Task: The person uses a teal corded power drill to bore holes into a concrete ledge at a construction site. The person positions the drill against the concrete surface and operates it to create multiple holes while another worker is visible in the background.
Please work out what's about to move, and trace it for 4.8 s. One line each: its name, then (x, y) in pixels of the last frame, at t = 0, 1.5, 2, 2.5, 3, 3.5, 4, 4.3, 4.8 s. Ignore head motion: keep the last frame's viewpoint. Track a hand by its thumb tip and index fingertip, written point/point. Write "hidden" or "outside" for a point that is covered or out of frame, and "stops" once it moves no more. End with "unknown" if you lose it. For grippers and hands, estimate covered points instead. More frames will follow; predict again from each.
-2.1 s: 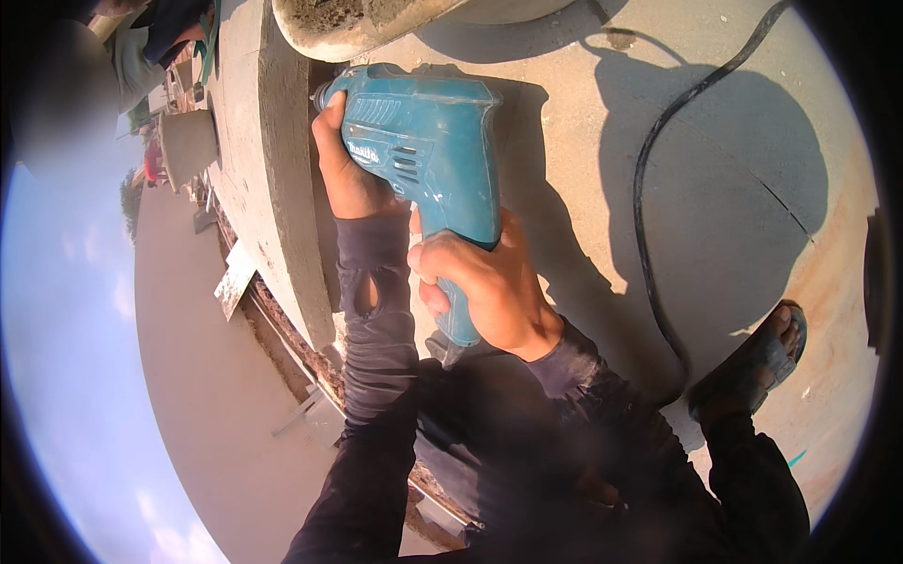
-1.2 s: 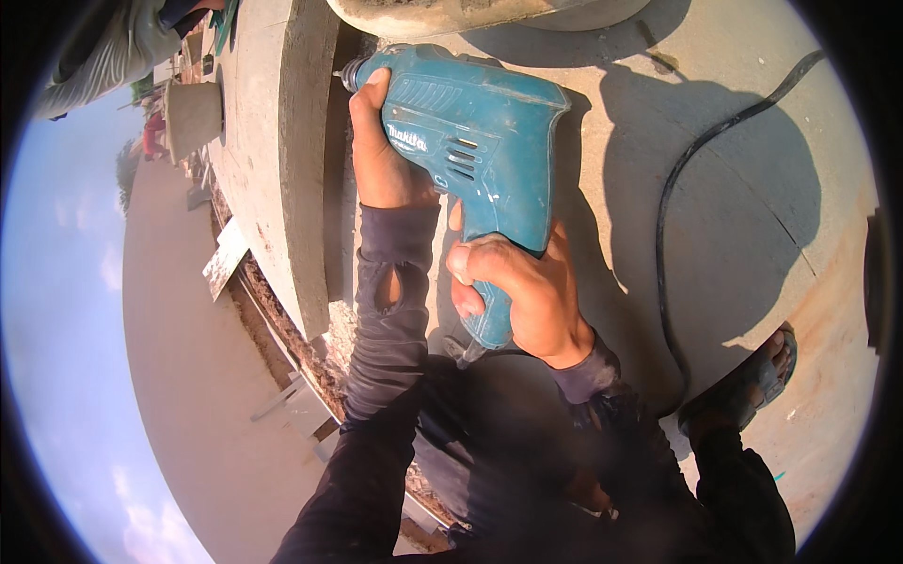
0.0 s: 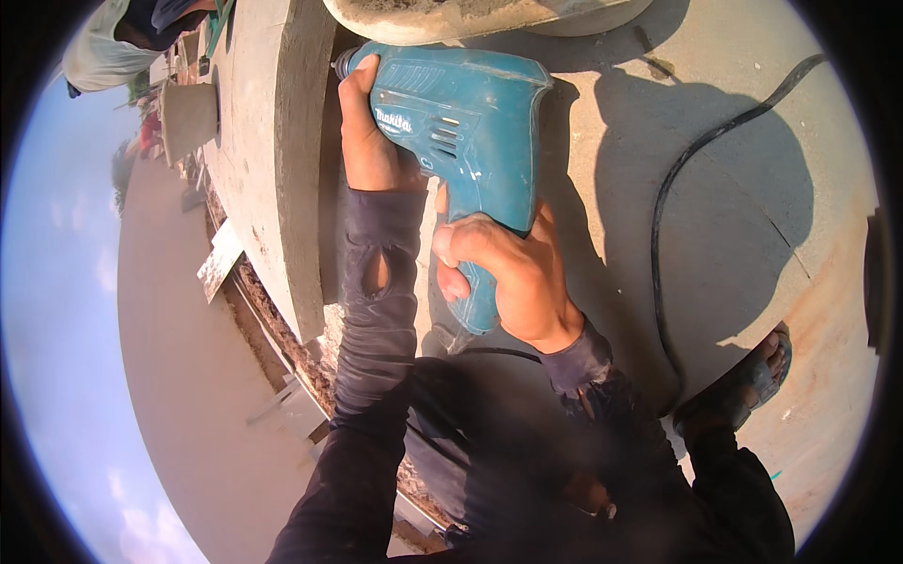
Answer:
teal corded power drill: (459, 120) (445, 184) (446, 209) (418, 202) (422, 229) (423, 230) (427, 256) (422, 252) (423, 264)
left hand: (358, 64)/(401, 54) (358, 133)/(392, 123) (353, 139)/(394, 127) (345, 144)/(384, 130) (344, 166)/(382, 151) (348, 182)/(387, 166) (349, 214)/(382, 196) (342, 217)/(374, 199) (347, 225)/(383, 202)
right hand: (449, 235)/(444, 227) (434, 295)/(432, 274) (436, 311)/(427, 289) (423, 308)/(418, 290) (421, 320)/(421, 307) (420, 328)/(421, 313) (428, 343)/(427, 331) (425, 340)/(422, 330) (435, 348)/(432, 335)

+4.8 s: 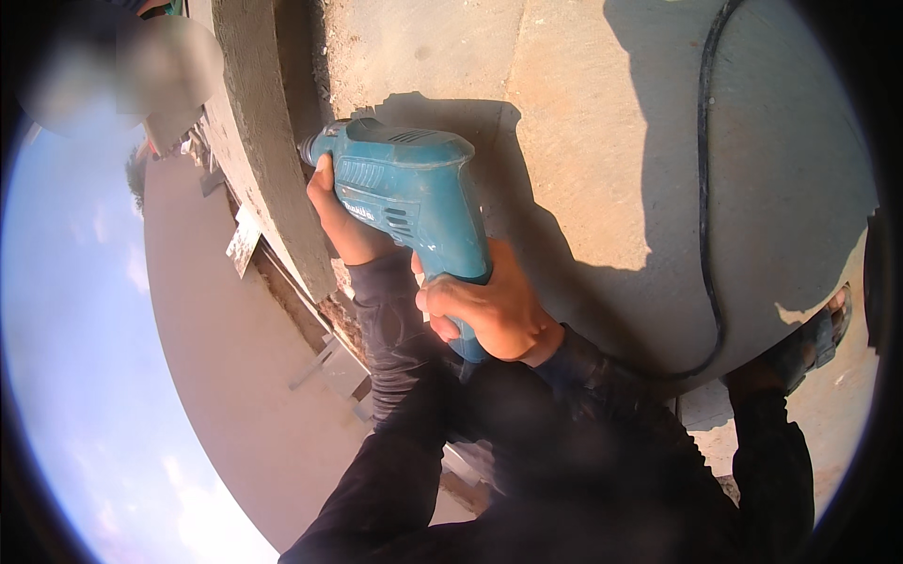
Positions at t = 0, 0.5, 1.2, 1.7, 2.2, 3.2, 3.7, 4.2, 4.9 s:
teal corded power drill: (406, 192) (400, 198) (417, 187) (384, 208) (407, 204) (405, 217) (411, 193) (426, 186) (394, 169)
left hand: (314, 162)/(357, 130) (308, 172)/(346, 140) (328, 160)/(365, 136) (311, 196)/(348, 166) (320, 181)/(365, 153) (319, 192)/(359, 161) (317, 175)/(359, 147) (319, 166)/(361, 133) (313, 159)/(349, 126)
right hand: (425, 294)/(424, 278) (419, 298)/(426, 289) (437, 284)/(434, 270) (415, 293)/(417, 281) (428, 296)/(428, 286) (436, 321)/(423, 287) (436, 308)/(424, 268) (443, 303)/(431, 274) (425, 272)/(420, 261)

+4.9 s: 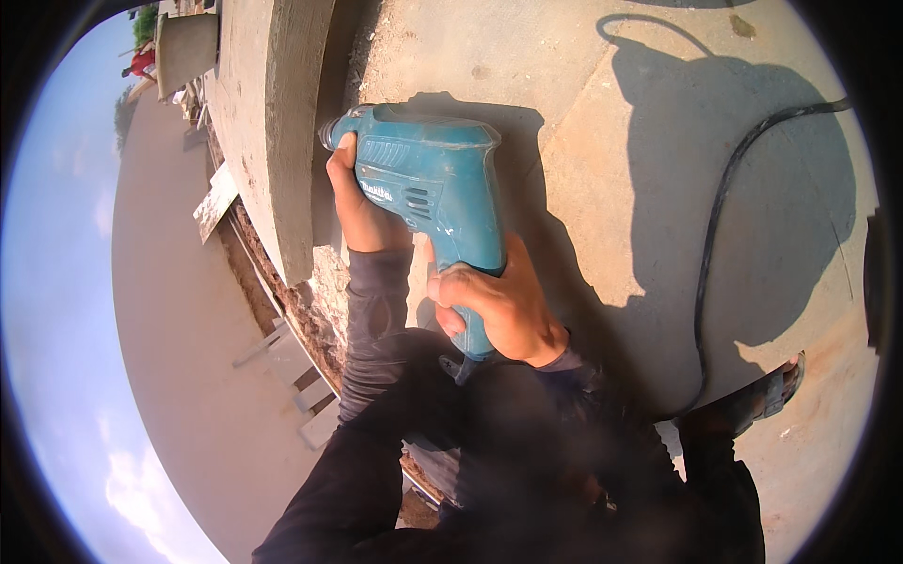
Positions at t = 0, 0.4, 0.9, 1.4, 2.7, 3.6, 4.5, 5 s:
teal corded power drill: (426, 175) (448, 146) (455, 139) (439, 181) (459, 157) (451, 148) (458, 141) (474, 148)
left hand: (340, 143)/(384, 119) (353, 118)/(397, 100) (363, 96)/(417, 82) (345, 126)/(399, 105) (364, 102)/(410, 87) (360, 96)/(408, 81) (367, 88)/(415, 72) (386, 82)/(425, 77)
right hand: (444, 282)/(436, 270) (465, 262)/(448, 246) (470, 253)/(452, 234) (459, 285)/(463, 280) (474, 265)/(483, 271) (463, 262)/(467, 262) (473, 247)/(458, 235) (490, 251)/(464, 222)

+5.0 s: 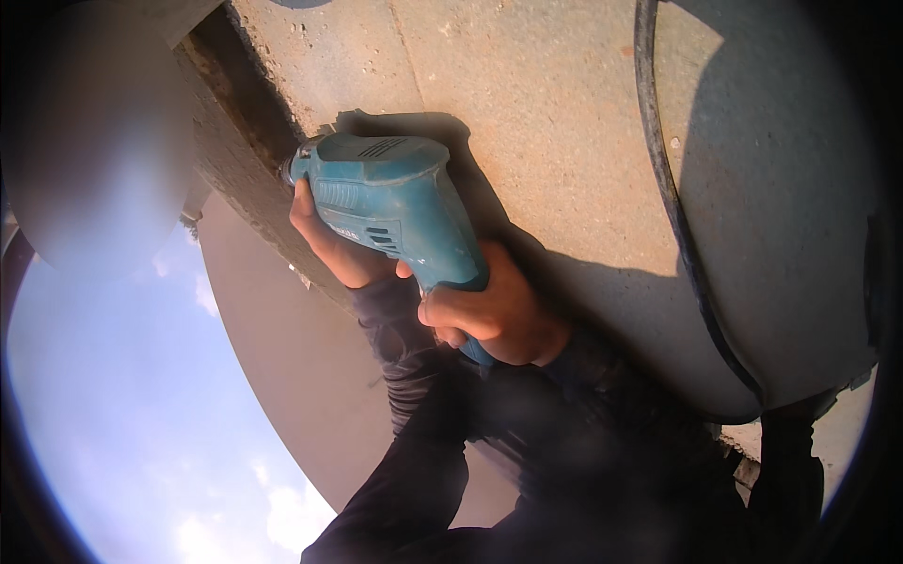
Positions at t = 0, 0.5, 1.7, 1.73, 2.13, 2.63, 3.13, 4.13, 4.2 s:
teal corded power drill: (389, 203) (381, 199) (364, 206) (360, 208) (354, 240) (375, 231) (343, 230) (327, 261) (315, 262)
left hand: (289, 193)/(327, 152) (287, 188)/(326, 150) (280, 211)/(301, 166) (278, 212)/(300, 166) (273, 230)/(311, 175) (283, 213)/(328, 162) (259, 215)/(306, 159) (256, 247)/(289, 183) (254, 248)/(286, 180)
right hand: (429, 307)/(406, 282) (424, 304)/(405, 278) (412, 306)/(412, 302) (411, 306)/(414, 303) (412, 322)/(430, 323) (418, 328)/(424, 304) (397, 324)/(399, 292) (386, 370)/(369, 315) (380, 372)/(366, 323)

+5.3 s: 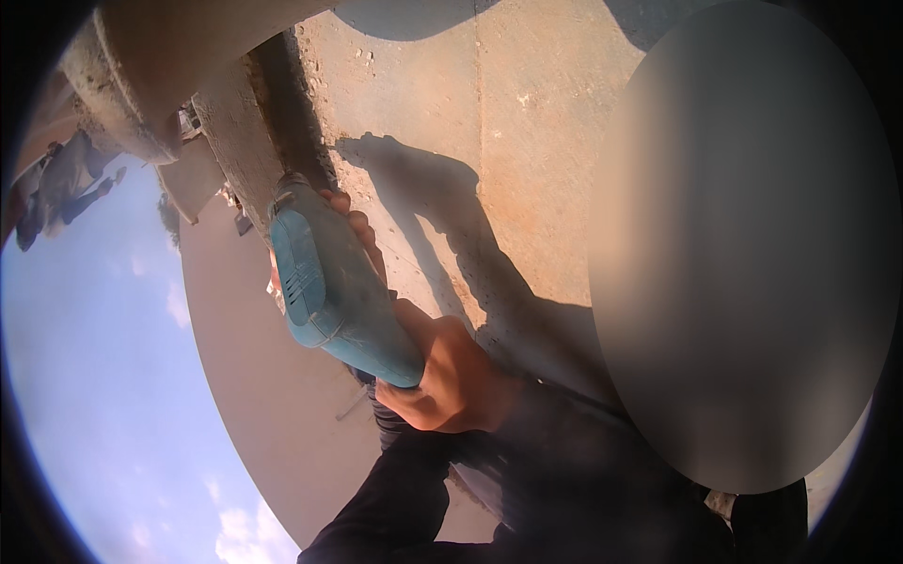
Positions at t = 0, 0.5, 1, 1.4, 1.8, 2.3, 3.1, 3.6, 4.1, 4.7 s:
teal corded power drill: (327, 285) (346, 269) (359, 281) (351, 283) (353, 295) (359, 287) (399, 239) (412, 226) (379, 239) (382, 239)
left hand: (282, 260)/(323, 209) (271, 245)/(320, 188) (280, 253)/(328, 197) (282, 258)/(328, 203) (276, 271)/(332, 209) (277, 257)/(323, 198) (297, 211)/(340, 167) (309, 198)/(355, 156) (293, 226)/(333, 184) (275, 219)/(321, 160)
right hand: (386, 383)/(389, 345) (393, 375)/(390, 327) (401, 397)/(396, 343) (408, 387)/(397, 335) (401, 400)/(394, 343) (399, 386)/(395, 332) (420, 341)/(415, 309) (443, 339)/(425, 317) (417, 345)/(423, 322) (419, 362)/(424, 335)

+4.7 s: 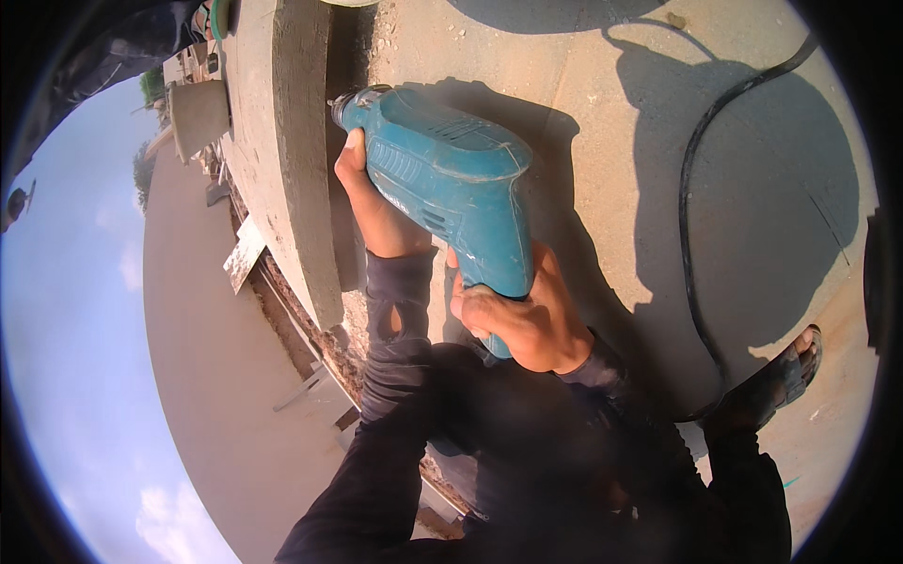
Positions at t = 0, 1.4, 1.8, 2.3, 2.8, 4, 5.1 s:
teal corded power drill: (446, 180) (640, 305) (714, 329) (746, 325) (718, 351) (757, 358) (764, 356)
left hand: (343, 138)/(391, 105) (444, 352)/(462, 344) (402, 353)/(424, 347) (315, 316)/(351, 285) (319, 299)/(333, 270) (315, 258)/(347, 228) (325, 255)/(352, 221)
right hand: (459, 299)/(461, 278) (747, 430)/(676, 367) (778, 438)/(729, 392) (794, 446)/(756, 391) (761, 462)/(733, 406) (774, 466)/(760, 409) (782, 461)/(765, 408)

